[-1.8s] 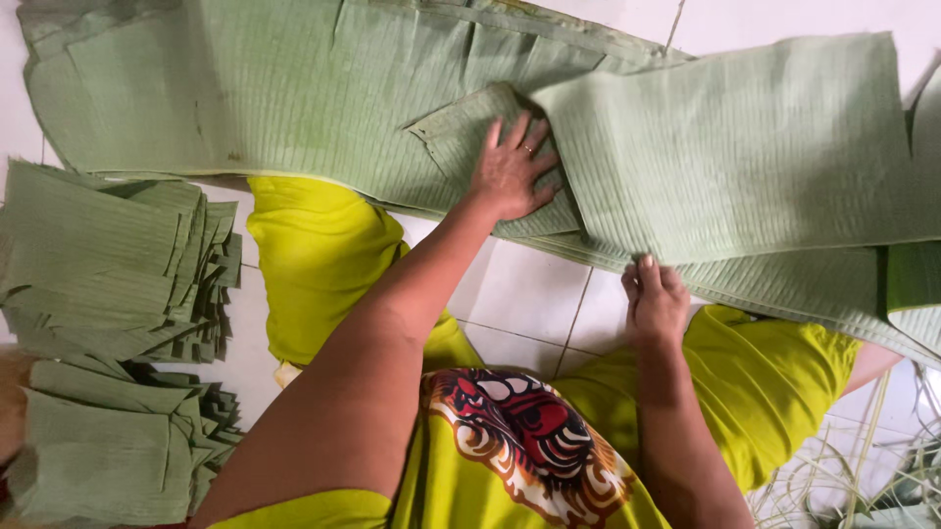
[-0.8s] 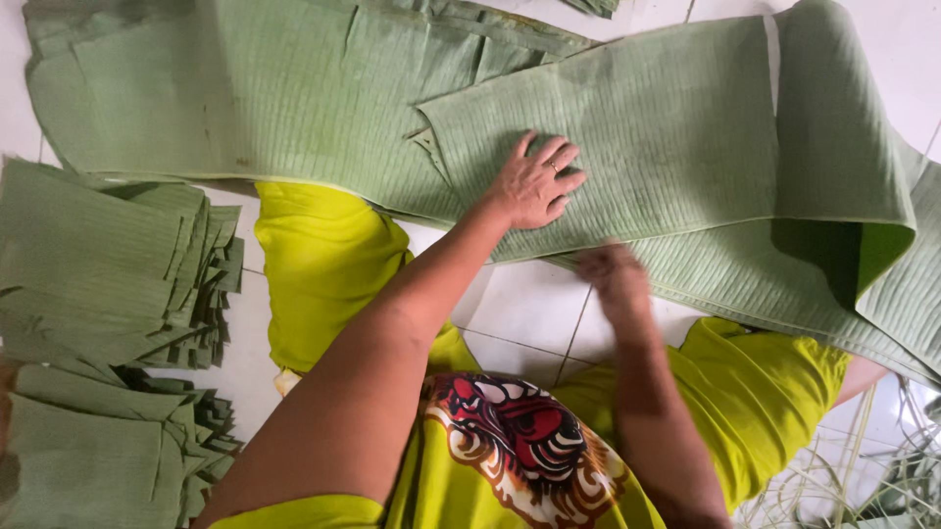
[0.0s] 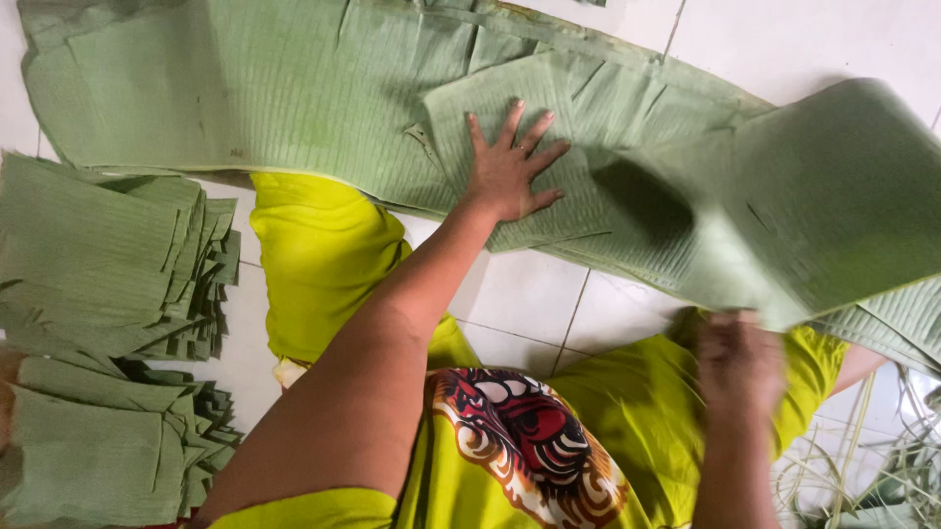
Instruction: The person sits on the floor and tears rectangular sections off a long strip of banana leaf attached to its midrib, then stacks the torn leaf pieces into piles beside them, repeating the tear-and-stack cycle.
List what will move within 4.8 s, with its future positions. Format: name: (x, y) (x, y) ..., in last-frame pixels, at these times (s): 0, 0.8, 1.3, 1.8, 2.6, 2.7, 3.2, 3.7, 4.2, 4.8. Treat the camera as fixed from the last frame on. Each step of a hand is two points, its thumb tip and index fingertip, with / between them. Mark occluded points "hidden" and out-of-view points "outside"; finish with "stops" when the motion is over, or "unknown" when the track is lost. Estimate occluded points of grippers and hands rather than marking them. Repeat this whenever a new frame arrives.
banana leaf strip: (801, 213) (690, 144) (710, 151) (790, 218) (784, 239) (782, 239) (769, 212) (687, 153) (698, 128) (792, 206)
narrow banana leaf piece: hidden hidden hidden hidden (538, 154) (528, 171) (50, 215) (96, 232) hidden hidden
left hand: (559, 196)/(561, 146) (552, 193)/(573, 164) (560, 188)/(580, 158) (556, 181)/(559, 133) (526, 166)/(536, 170) (510, 163)/(518, 171) outside (525, 194)/(541, 161) (563, 188)/(584, 161) (563, 187)/(567, 142)
right hand: (749, 312)/(742, 309) (590, 241)/(578, 245) (666, 231)/(664, 229) (793, 318)/(789, 315) (655, 266)/(643, 270) (655, 263)/(643, 269) (684, 261)/(676, 268) (541, 246)/(534, 250) (664, 210)/(660, 209) (747, 336)/(744, 322)

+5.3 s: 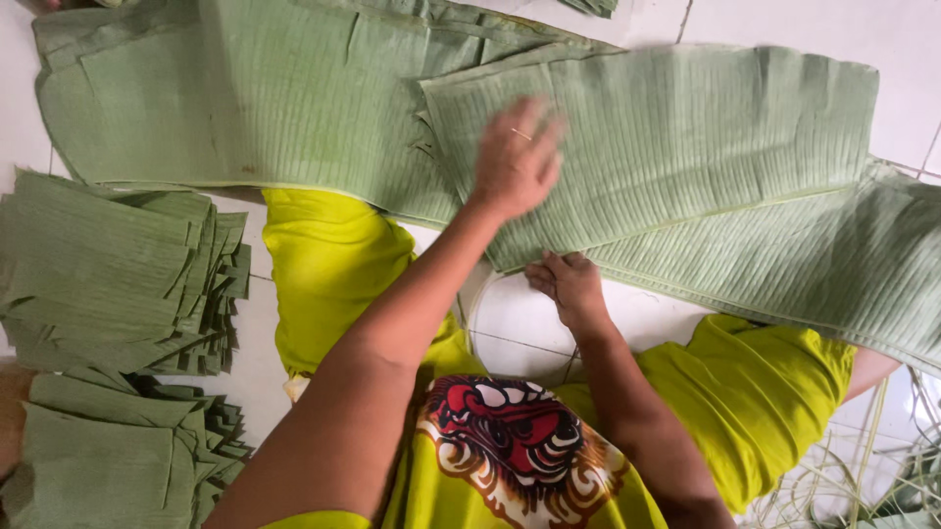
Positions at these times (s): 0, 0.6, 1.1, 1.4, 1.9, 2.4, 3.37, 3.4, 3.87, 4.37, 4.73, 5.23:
banana leaf strip: (662, 147) (652, 144) (811, 265) (653, 188) (591, 156) (652, 166) (627, 202) (581, 187) (525, 177) (523, 174) (524, 176) hidden
thin leaf midrib strand: hidden hidden hidden hidden hidden hidden hidden hidden (543, 252) (533, 256) (533, 257) (679, 392)
left hand: (549, 160)/(555, 127) (571, 197)/(589, 168) (570, 200)/(577, 156) (530, 128)/(520, 97) (571, 207)/(588, 185) (575, 207)/(593, 173) (500, 121)/(498, 92) (489, 116)/(482, 83) (561, 201)/(576, 166) (563, 208)/(585, 181) (572, 206)/(579, 169) (570, 202)/(580, 162)
right hand: (547, 252)/(546, 262) (663, 226)/(656, 230) (775, 334)/(765, 341) (615, 292)/(609, 301) (614, 230)/(596, 238) (635, 236)/(629, 234) (571, 279)/(569, 299) (554, 266)/(549, 287) (557, 249)/(542, 258) (606, 214)/(605, 217) (610, 242)/(607, 253) (788, 468)/(792, 461)

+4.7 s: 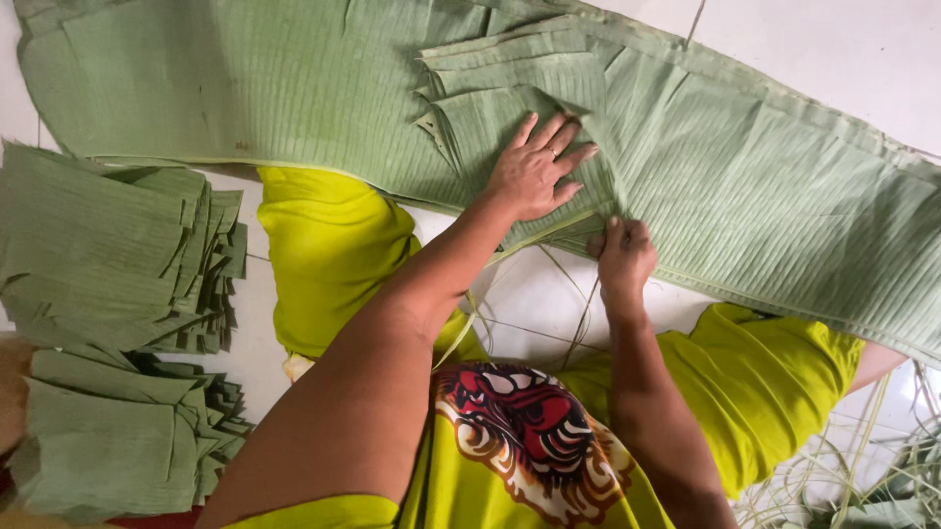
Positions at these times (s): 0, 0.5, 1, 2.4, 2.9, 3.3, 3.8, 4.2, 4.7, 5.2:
stack of torn leaf rectangles: (515, 118) (515, 118) (534, 151) hidden hidden hidden hidden hidden hidden hidden
layered long banana leaves: (360, 96) (360, 96) (360, 96) (360, 96) (360, 96) (360, 96) (531, 119) (530, 100) (503, 91) (372, 80)
thin leaf midrib strand: (537, 238) (680, 377) hidden hidden hidden hidden hidden hidden hidden hidden
banana leaf strip: hidden hidden hidden hidden hidden hidden hidden hidden (577, 92) (582, 116)
left hand: (579, 187)/(587, 148) (576, 183)/(588, 140) (469, 165)/(450, 142) unknown
right hand: (616, 225)/(613, 236) (785, 455)/(789, 447) unknown

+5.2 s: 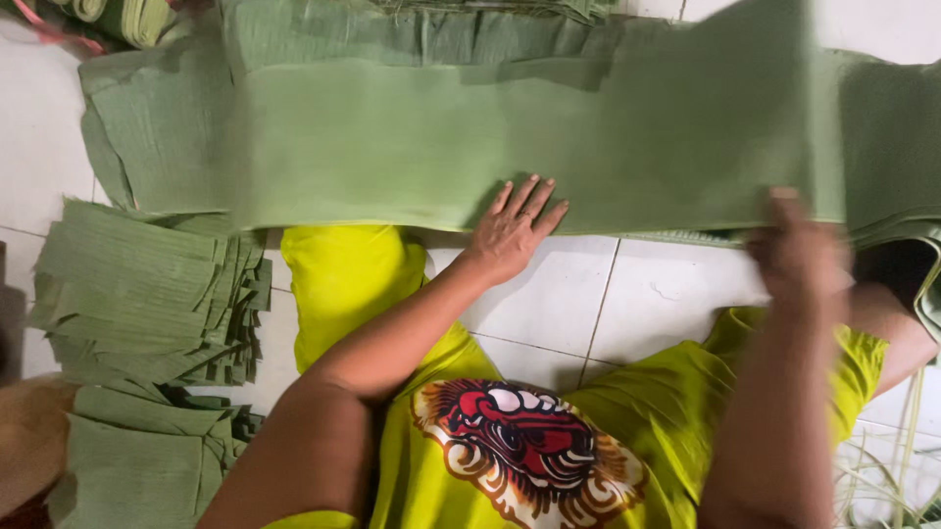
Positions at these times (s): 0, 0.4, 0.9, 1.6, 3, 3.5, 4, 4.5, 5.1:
banana leaf strip: (573, 147) (709, 130) (718, 127) (784, 185) (719, 145) (764, 154) (693, 137) (690, 141) (775, 156)
left hand: (529, 233)/(563, 202) (543, 235)/(550, 222) (547, 212)/(557, 198) (544, 202)/(553, 173) (581, 238)/(604, 217) (571, 158)/(571, 111) (566, 194)/(582, 158) (576, 214)/(601, 189) (591, 223)/(613, 189)
right hand: (788, 190)/(782, 205) (868, 214)/(877, 210) (610, 220)/(600, 220) (675, 299)/(665, 291) (647, 234)/(644, 243) (620, 316)/(617, 315) (512, 319)/(510, 319) (694, 263)/(710, 244) (729, 270)/(725, 265)

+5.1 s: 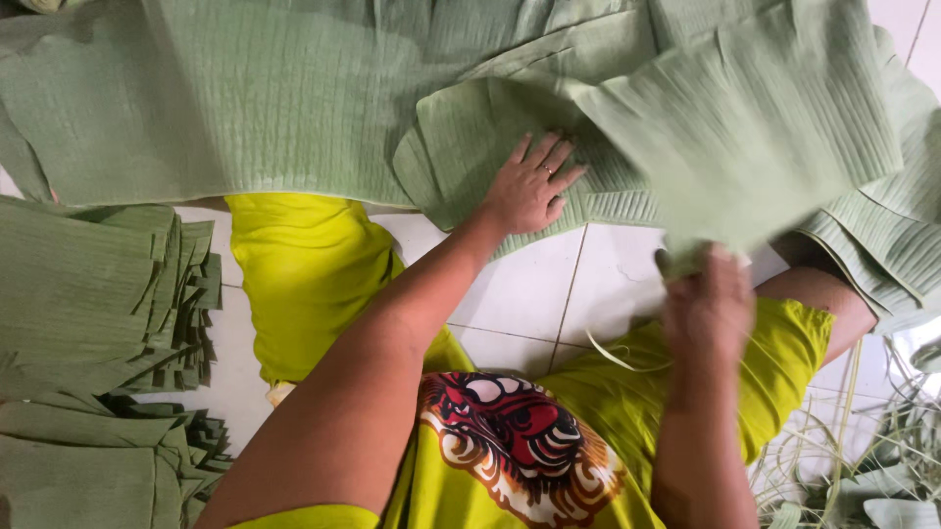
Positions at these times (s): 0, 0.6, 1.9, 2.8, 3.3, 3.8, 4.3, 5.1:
banana leaf strip: (743, 132) (624, 119) (738, 134) (651, 93) (641, 96) (694, 116) (599, 107) (618, 99)
left hand: (561, 204)/(582, 168) (546, 148)/(551, 104) (554, 189)/(573, 142) (521, 165)/(533, 124) (532, 195)/(549, 171) (532, 170)/(529, 119) (532, 166)/(545, 124) (544, 198)/(563, 169)
right hand: (698, 247)/(694, 242) (475, 260)/(474, 281) (748, 280)/(743, 273) (577, 335)/(572, 327) (603, 190)/(600, 201) (645, 269)/(640, 277) (500, 280)/(498, 277) (599, 187)/(595, 199)

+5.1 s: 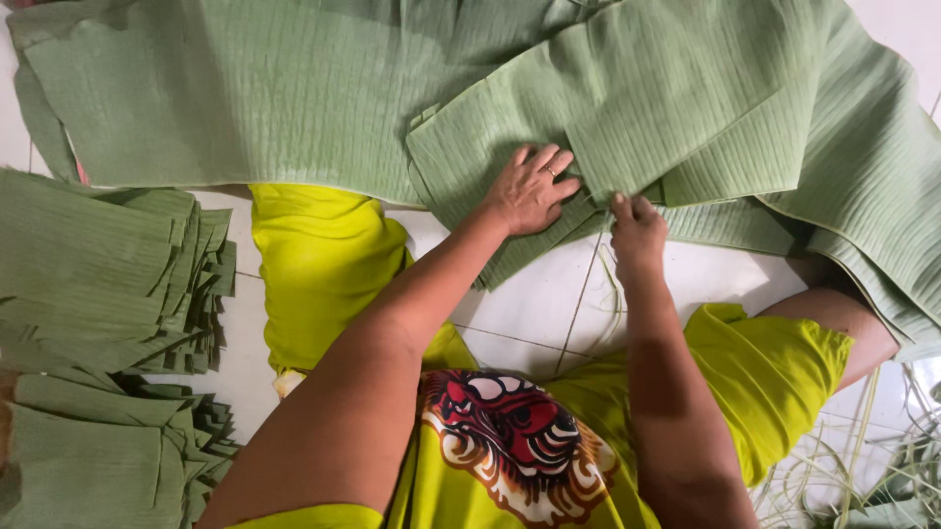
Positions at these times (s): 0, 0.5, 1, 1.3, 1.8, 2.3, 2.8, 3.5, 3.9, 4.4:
banana leaf strip: (640, 110) (619, 179) (527, 139) (524, 150) (526, 148) (540, 146) (541, 141) (534, 211) (510, 220) (507, 204)
left hand: (560, 205)/(580, 177) (549, 99)/(544, 58) (553, 175)/(563, 129) (556, 176)/(565, 130) (549, 187)/(553, 139) (555, 191)/(560, 140) (554, 203)/(567, 176) (573, 185)/(566, 130) (572, 212)/(563, 142) (533, 245)/(509, 241)
right hand: (615, 197)/(611, 209) (559, 312)/(557, 332) (592, 327)/(581, 329) (615, 331)/(616, 320) (507, 299)/(520, 305) (688, 309)/(700, 281) (602, 175)/(611, 185) (567, 269)/(566, 273) (653, 310)/(638, 312) (554, 254)/(555, 270)

